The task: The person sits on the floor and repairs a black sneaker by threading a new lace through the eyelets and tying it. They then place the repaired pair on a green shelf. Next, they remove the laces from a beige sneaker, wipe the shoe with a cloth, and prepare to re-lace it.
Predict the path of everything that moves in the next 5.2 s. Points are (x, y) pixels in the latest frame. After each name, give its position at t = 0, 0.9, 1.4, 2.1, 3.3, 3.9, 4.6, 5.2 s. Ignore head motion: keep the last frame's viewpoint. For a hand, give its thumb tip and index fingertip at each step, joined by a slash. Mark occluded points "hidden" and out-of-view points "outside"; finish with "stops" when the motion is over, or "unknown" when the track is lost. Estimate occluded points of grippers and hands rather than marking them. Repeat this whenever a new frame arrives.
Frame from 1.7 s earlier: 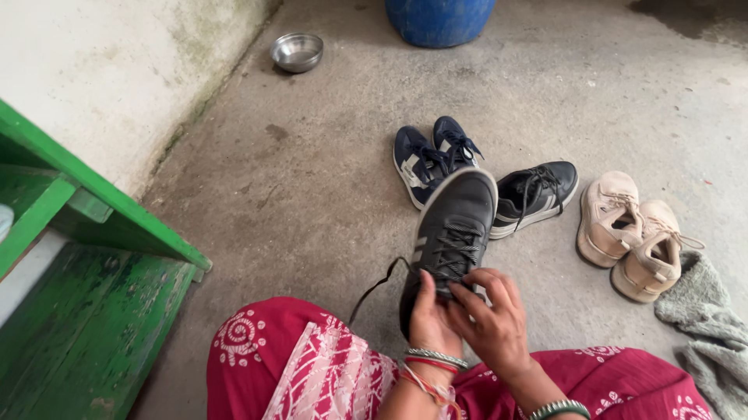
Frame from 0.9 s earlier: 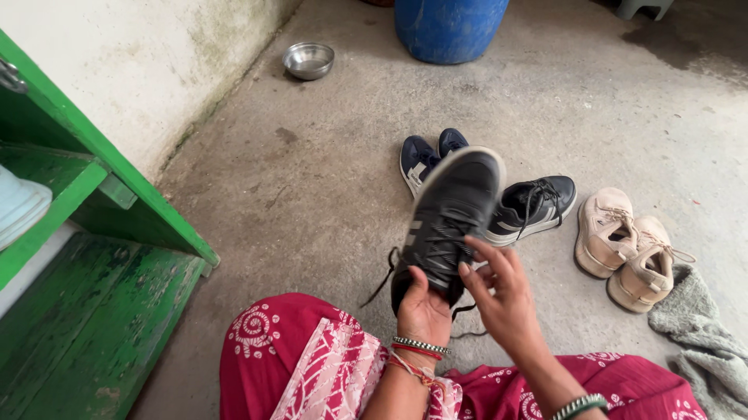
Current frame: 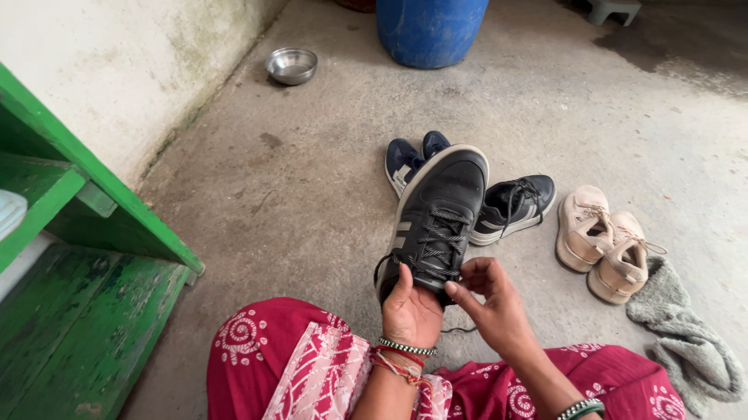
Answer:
black sneaker with grey stripes: (436, 224) (452, 227) (451, 230) (441, 274) (439, 299) stops
left hand: (400, 266)/(427, 245) (397, 267)/(433, 250) (411, 270)/(438, 254) (438, 271)/(409, 260) (507, 202)/(477, 225) (497, 212)/(502, 243) (460, 196)/(471, 205) (515, 264)/(508, 253)
right hand: (453, 284)/(465, 272) (439, 298)/(471, 278) (454, 305)/(476, 276) (466, 286)/(478, 288) (505, 235)/(504, 228) (524, 218)/(520, 215) (509, 242)/(505, 229) (495, 259)/(487, 246)

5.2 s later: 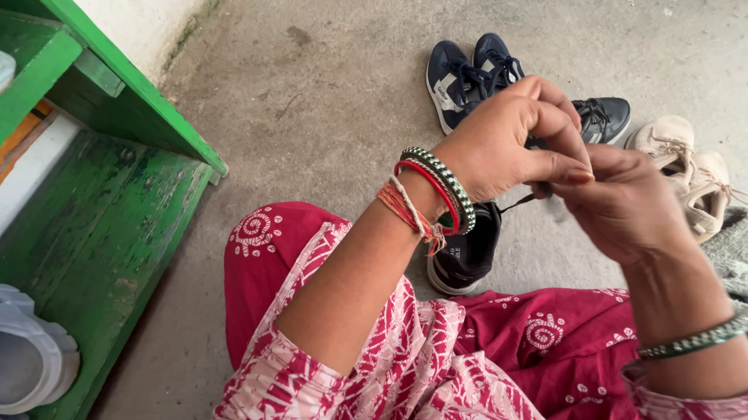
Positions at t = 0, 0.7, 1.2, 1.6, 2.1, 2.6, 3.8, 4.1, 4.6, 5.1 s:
left hand: (588, 176)/(580, 163) (549, 121)/(549, 122) (392, 121)/(390, 124) (389, 178)/(388, 165) (455, 204)/(451, 201) (445, 188)/(446, 195) (478, 188)/(478, 195) (476, 197)/(475, 186) (477, 194)/(473, 191) (478, 195)/(480, 188)
right hand: (555, 173)/(548, 158) (586, 128)/(598, 127) (660, 171)/(667, 177) (616, 217)/(623, 206) (498, 217)/(502, 205) (529, 201)/(525, 204) (499, 182)/(491, 193) (489, 201)/(481, 189) (488, 200)/(487, 187) (490, 203)/(488, 199)

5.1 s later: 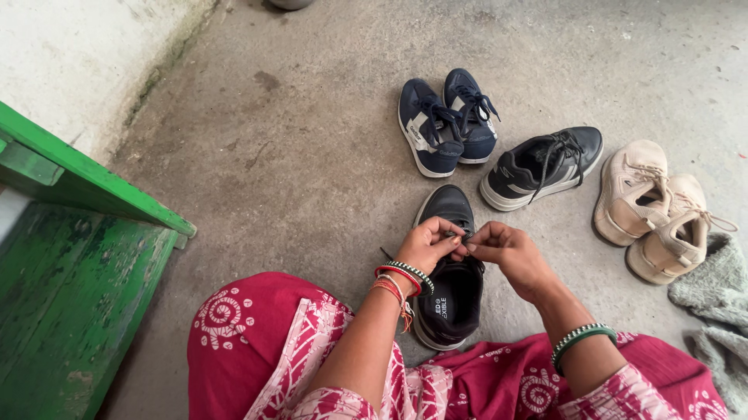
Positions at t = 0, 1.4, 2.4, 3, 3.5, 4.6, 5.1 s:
black sneaker with grey stripes: (449, 268) (443, 267) (426, 232) (417, 230) (422, 254) (458, 223) (469, 54)
black sneaker with grey stripes: (542, 168) (542, 168) (542, 168) (497, 211) (482, 253) (525, 223) (625, 106)
left hand: (459, 238)/(461, 230) (452, 230)/(446, 234) (401, 251)/(393, 228) (398, 242)/(386, 223) (403, 275)/(390, 262) (423, 255)/(417, 231) (391, 190)/(331, 80)
right hand: (472, 248)/(470, 243) (469, 253)/(470, 248) (487, 208)/(502, 193) (485, 254)/(491, 243) (489, 281)/(526, 257) (546, 272)/(553, 260) (598, 197)/(671, 159)

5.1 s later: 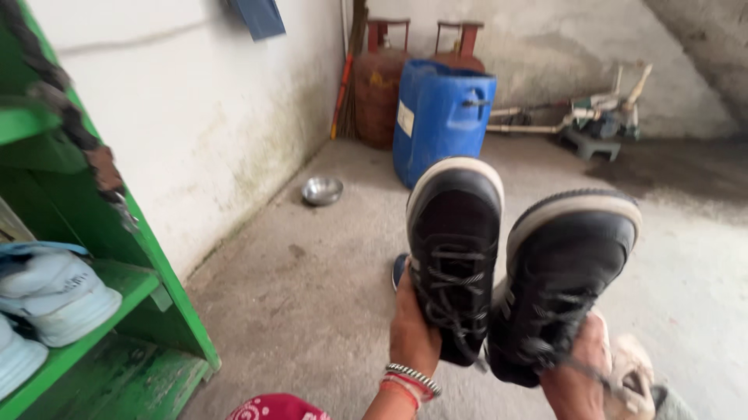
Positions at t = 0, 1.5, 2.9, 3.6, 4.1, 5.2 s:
black sneaker with grey stripes: (453, 259) outside hidden hidden hidden hidden
black sneaker with grey stripes: (561, 286) (158, 185) outside outside outside outside
left hand: (423, 315)/(400, 262) outside unknown
right hand: (549, 337)/(581, 316) (247, 183)/(250, 179) outside outside outside outside

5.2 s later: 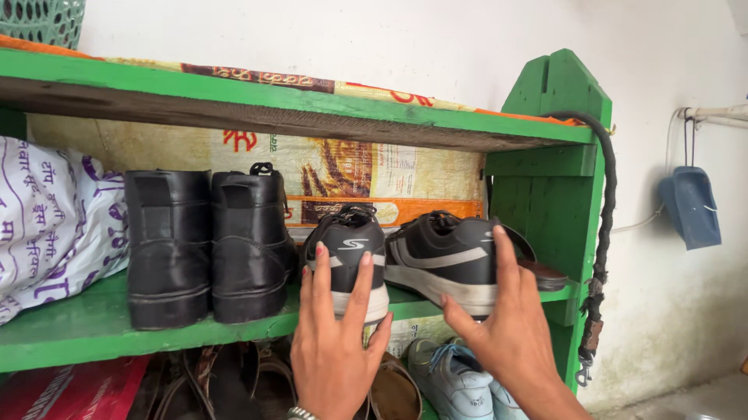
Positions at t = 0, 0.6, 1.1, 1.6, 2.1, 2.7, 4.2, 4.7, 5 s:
black sneaker with grey stripes: (446, 259) (444, 265) (432, 257) (429, 247) hidden hidden hidden hidden hidden
left hand: (389, 314)/(368, 257) (403, 317)/(388, 268) (392, 302)/(386, 262) (402, 319)/(388, 265) outside/(569, 368) outside outside outside outside
right hand: (445, 303)/(507, 226) (427, 309)/(492, 243) (417, 301)/(466, 239) (425, 330)/(456, 256) outside/(572, 360) outside outside unknown

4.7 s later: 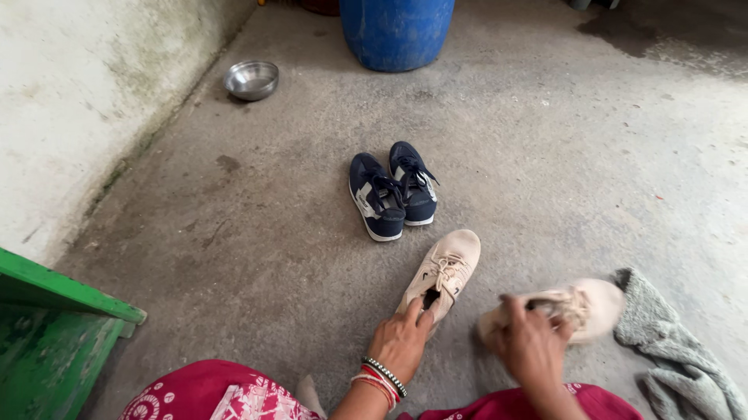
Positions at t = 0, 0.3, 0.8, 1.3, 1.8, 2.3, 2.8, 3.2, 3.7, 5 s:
beige sneaker: (438, 282) (434, 282) (403, 295) (400, 315) (392, 310) (386, 298) (387, 297) (393, 293) (390, 297) (378, 245)
left hand: (419, 328)/(427, 310) (415, 328)/(422, 317) (388, 335)/(390, 311) (389, 328)/(389, 322) (388, 343)/(396, 328) (370, 313)/(372, 307) (364, 297)/(363, 306) (376, 297)/(367, 295) (395, 305)/(401, 300) (370, 279)/(370, 265)
right hand: (496, 331)/(503, 299) (460, 305)/(469, 291) (414, 304)/(406, 310) (475, 261)/(476, 257) (410, 299)/(405, 304) (472, 258)/(477, 257) (390, 326)/(408, 307) (397, 334)/(411, 323) (400, 324)/(425, 296) (365, 317)/(388, 288)

